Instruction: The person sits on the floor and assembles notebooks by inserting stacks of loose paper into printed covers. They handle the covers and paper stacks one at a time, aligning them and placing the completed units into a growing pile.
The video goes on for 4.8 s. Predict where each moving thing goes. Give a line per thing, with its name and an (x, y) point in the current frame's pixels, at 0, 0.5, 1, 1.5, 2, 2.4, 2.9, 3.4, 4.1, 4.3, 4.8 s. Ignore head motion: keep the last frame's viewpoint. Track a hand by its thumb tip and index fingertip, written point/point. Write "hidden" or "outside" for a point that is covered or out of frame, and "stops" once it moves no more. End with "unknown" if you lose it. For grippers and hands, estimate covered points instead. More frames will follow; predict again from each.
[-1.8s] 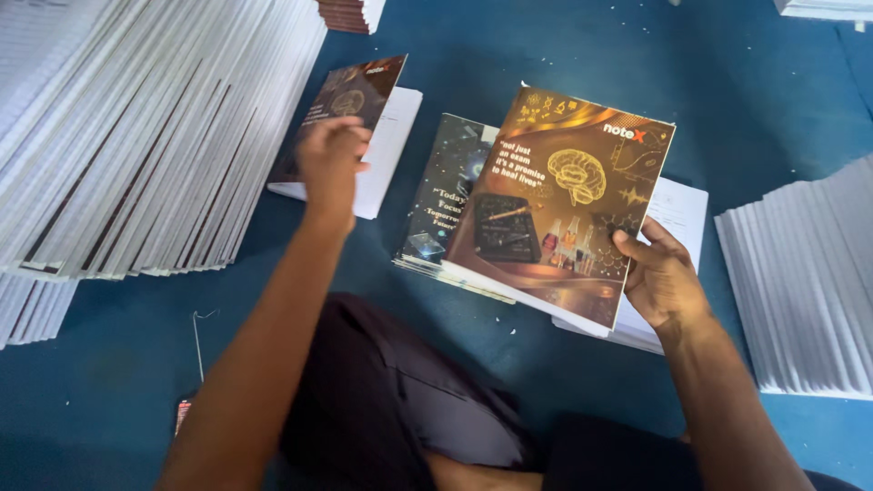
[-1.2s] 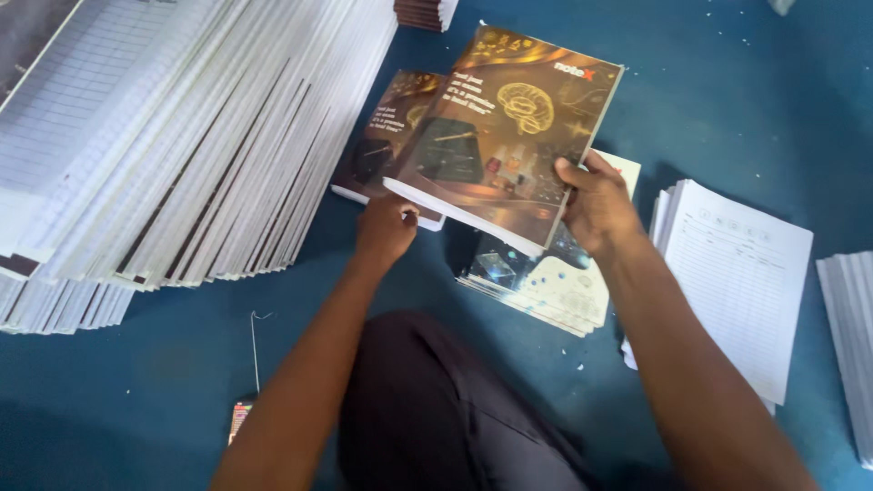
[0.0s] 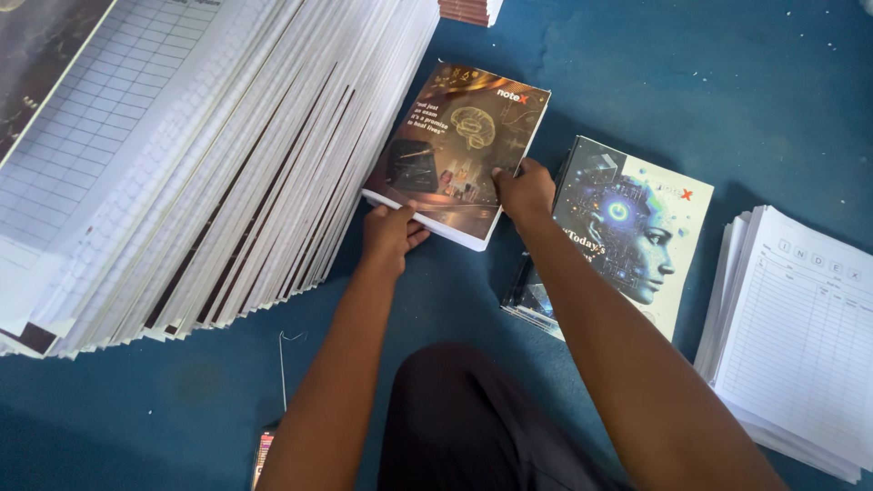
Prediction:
brown noteX notebook with brain picture: (458, 147) (458, 149) (461, 148) (466, 146) (473, 152) (468, 152) (470, 148) (467, 152) (487, 171) stops
left hand: (413, 204)/(414, 205) (415, 201)/(415, 208) (410, 207)/(394, 201) (463, 201)/(455, 143) (466, 214)/(468, 127) (467, 209)/(477, 125) (469, 208)/(485, 133) (489, 196)/(509, 156) (695, 326)/(694, 324) (741, 375)/(745, 366) (727, 429)/(751, 388)
right hand: (497, 173)/(506, 173) (493, 174)/(514, 148) (493, 172)/(504, 166) (498, 176)/(505, 168) (498, 183)/(508, 156) (495, 179)/(512, 155) (529, 155)/(531, 137) (627, 209)/(626, 193) (786, 364)/(785, 345) (792, 408)/(837, 394) (761, 422)/(862, 461)

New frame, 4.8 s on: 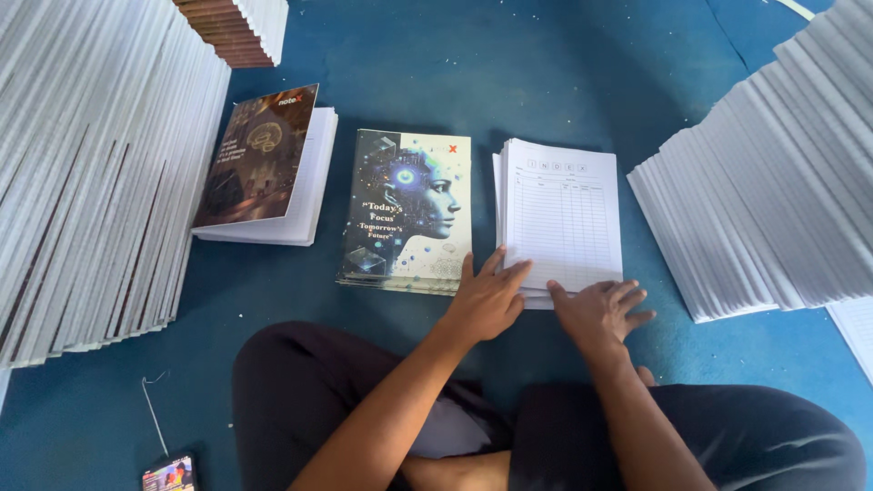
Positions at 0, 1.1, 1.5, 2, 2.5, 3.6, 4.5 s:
folded white index sheet: (563, 221) (521, 215) (511, 218) (521, 226) (527, 224) (578, 239) (607, 247)
left hand: (519, 298)/(525, 260) (494, 213)/(483, 206) (451, 227)/(444, 214) (441, 232)/(416, 206) (436, 231)/(410, 199) (562, 204)/(560, 159) (686, 210)/(686, 163)
right hand: (552, 287)/(623, 287) (513, 286)/(527, 246) (541, 277)/(563, 250) (553, 289)/(578, 263) (562, 277)/(585, 255) outside outside

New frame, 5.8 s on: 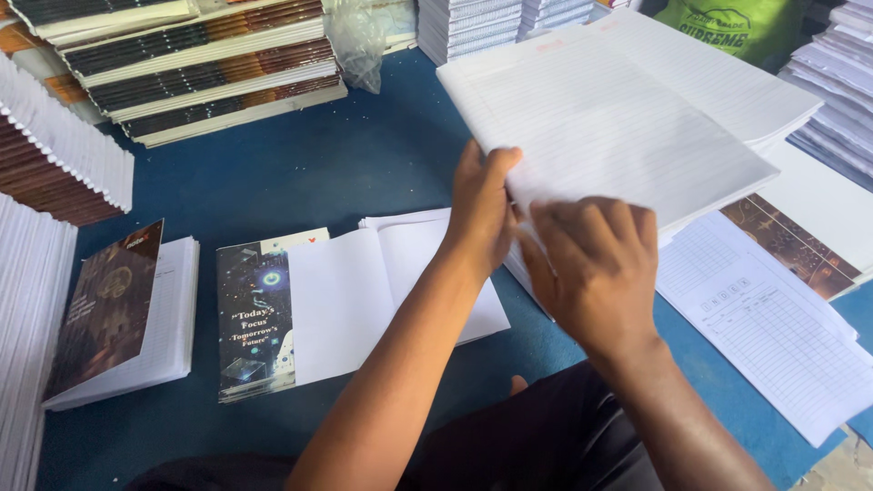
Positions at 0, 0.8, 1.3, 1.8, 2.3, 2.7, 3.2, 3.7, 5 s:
folded white index sheet: (386, 293) (386, 293) (386, 293) (341, 289) (355, 292) (353, 292) (348, 278) (410, 275) (388, 271)
bundle of lined paper: (600, 136) (414, 242) (412, 261) (432, 253) (440, 262) (439, 263) (437, 267) (431, 279) (414, 274)
left hand: (515, 147)/(515, 129) (363, 234)/(367, 209) (362, 272)/(369, 261) (341, 291)/(323, 279) (307, 336)/(263, 322) (295, 333)/(266, 308) (336, 287)/(343, 273) (375, 306)/(370, 290) (358, 279)/(373, 280)
right hand: (517, 236)/(532, 209) (458, 242)/(452, 251) (433, 268)/(447, 252) (453, 258)/(464, 244) (461, 264)/(472, 248) (461, 266)/(473, 252) (454, 268)/(464, 257) (455, 272)/(468, 263) (437, 265)/(437, 260)

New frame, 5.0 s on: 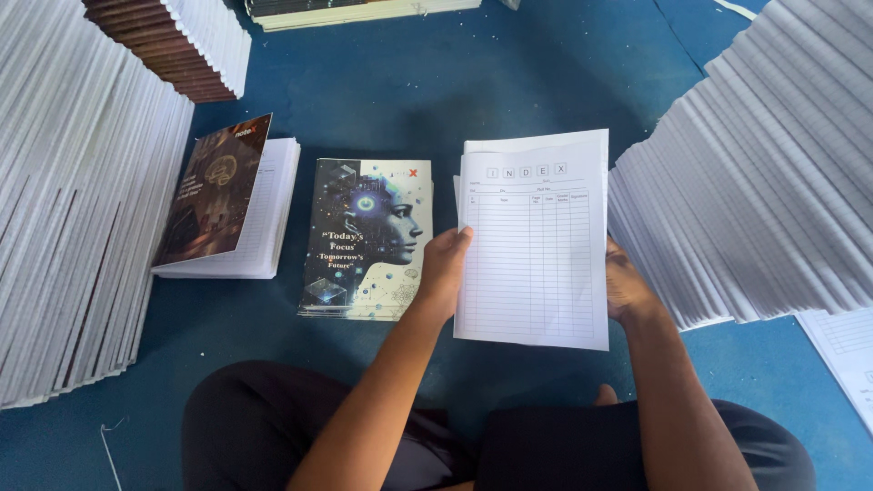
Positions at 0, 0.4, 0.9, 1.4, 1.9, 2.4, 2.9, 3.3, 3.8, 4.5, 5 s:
folded white index sheet: (533, 241) (534, 241) (531, 240) (527, 241) (524, 244) (521, 244) (511, 234) (516, 237) (510, 245) (540, 243) (540, 247)
bundle of lined paper: (533, 241) (535, 241) (532, 240) (528, 241) (525, 244) (522, 244) (513, 234) (517, 237) (512, 244) (542, 242) (542, 245)
left hand: (470, 230)/(483, 235) (480, 232)/(487, 228) (481, 221)/(483, 213) (478, 216)/(478, 205) (465, 218)/(472, 221) (478, 226)/(481, 224) (479, 209)/(488, 208) (473, 210)/(484, 210) (468, 222)/(472, 224) (391, 312)/(398, 274) (387, 281)/(384, 282)
right hand: (568, 239)/(563, 231) (564, 238)/(570, 233) (560, 240)/(566, 237) (560, 246)/(560, 238) (556, 247)/(554, 241) (551, 247)/(546, 252) (589, 227)/(550, 238) (618, 222)/(558, 235) (540, 260)/(546, 243) (560, 256)/(574, 234) (562, 258)/(572, 237)

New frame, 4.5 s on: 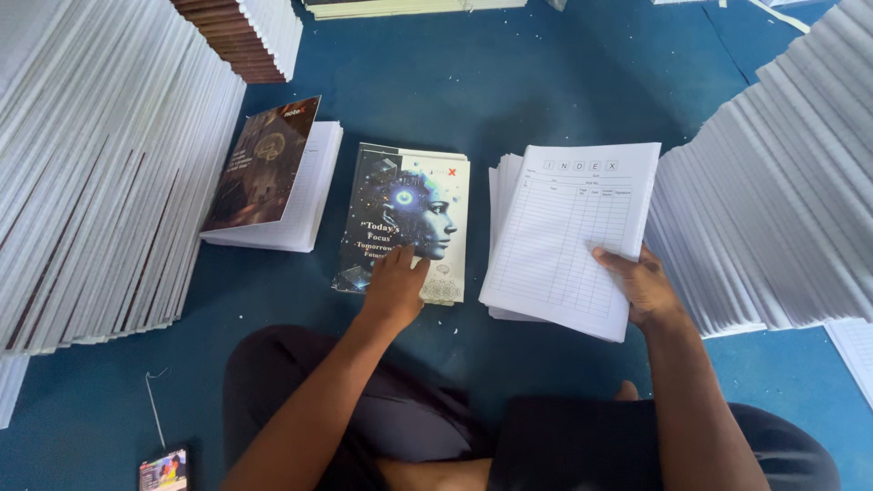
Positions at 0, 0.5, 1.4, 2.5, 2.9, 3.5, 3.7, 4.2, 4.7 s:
folded white index sheet: (573, 237) (573, 240) (574, 241) (498, 190) (509, 161) (448, 121) (449, 118) hidden hidden
bundle of lined paper: (573, 237) (573, 240) (574, 241) (498, 190) (509, 161) (448, 121) (449, 118) hidden hidden
notebook cover with blue robot face: (405, 221) (406, 220) (401, 217) (411, 212) (415, 229) (434, 230) (436, 230) (435, 225) (430, 224)
left hand: (416, 297)/(426, 260) (416, 265)/(412, 266) (405, 235)/(392, 256) (424, 252)/(418, 240) (359, 219)/(342, 198) (366, 225)/(360, 197) (365, 225)/(360, 196) stops
right hand: (592, 252)/(606, 232) (593, 255)/(604, 235) (593, 256)/(609, 237) (479, 224)/(482, 210) (479, 220)/(477, 211) (481, 229)/(482, 220) (483, 228)/(483, 219) (481, 238)/(481, 221) (472, 238)/(470, 225)

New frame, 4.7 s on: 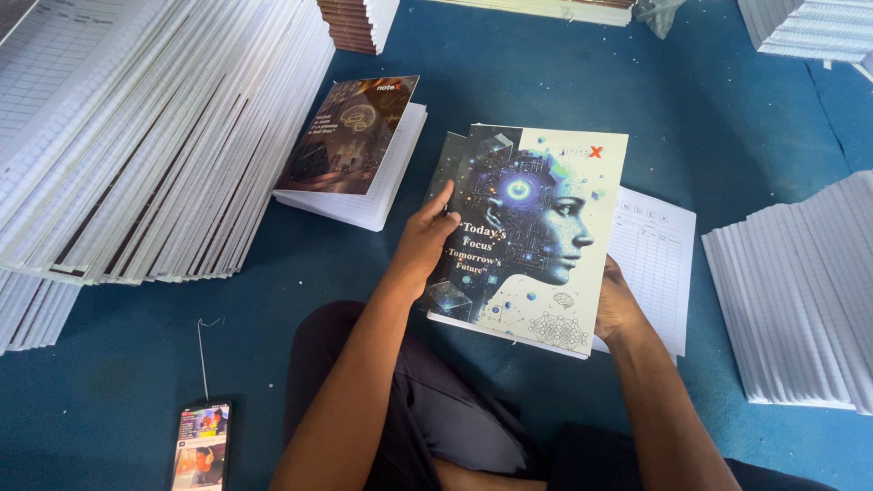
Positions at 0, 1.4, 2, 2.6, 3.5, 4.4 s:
notebook cover with blue robot face: (533, 235) (530, 226) (511, 224) (470, 115) (347, 126) (348, 133)
left hand: (459, 217)/(454, 184) (476, 227)/(458, 181) (466, 221)/(447, 172) (391, 184)/(406, 200) (362, 220)/(399, 207) (361, 218)/(395, 206)
right hand: (565, 258)/(559, 243) (590, 244)/(576, 235) (551, 257)/(548, 230) (509, 150)/(507, 123) (373, 144)/(380, 131) (374, 159)/(409, 153)

